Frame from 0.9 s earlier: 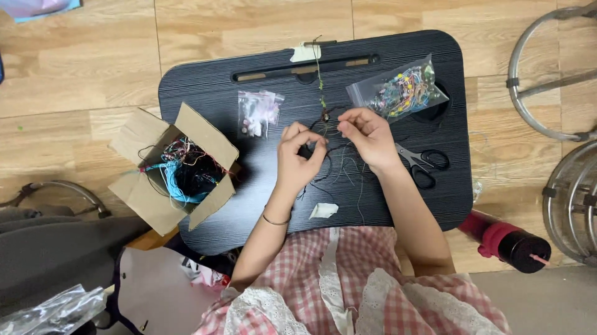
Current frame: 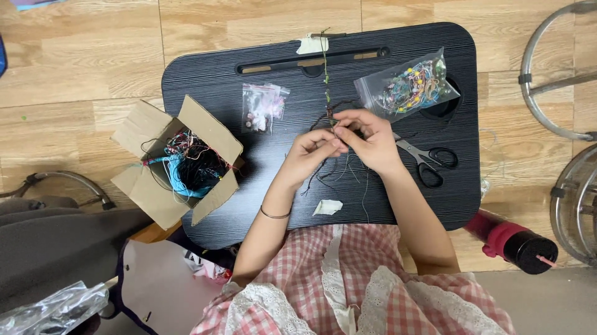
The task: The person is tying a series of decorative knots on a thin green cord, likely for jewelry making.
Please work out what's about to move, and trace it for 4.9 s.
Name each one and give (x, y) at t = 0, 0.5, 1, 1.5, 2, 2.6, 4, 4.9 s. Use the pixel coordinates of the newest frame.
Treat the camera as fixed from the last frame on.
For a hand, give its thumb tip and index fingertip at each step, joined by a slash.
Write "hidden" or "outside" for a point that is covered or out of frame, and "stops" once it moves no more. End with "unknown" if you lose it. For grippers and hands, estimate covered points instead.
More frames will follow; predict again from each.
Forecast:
left hand: (338, 142)/(342, 145) (332, 135)/(333, 137) (338, 140)/(337, 141) (338, 140)/(338, 142) (339, 141)/(339, 144) (341, 138)/(341, 141) (314, 125)/(316, 124) (350, 164)/(346, 173)
right hand: (336, 130)/(335, 114) (350, 120)/(345, 103) (340, 127)/(333, 110) (339, 133)/(332, 117) (344, 133)/(333, 117) (354, 129)/(335, 117) (371, 136)/(366, 174) (341, 127)/(329, 129)

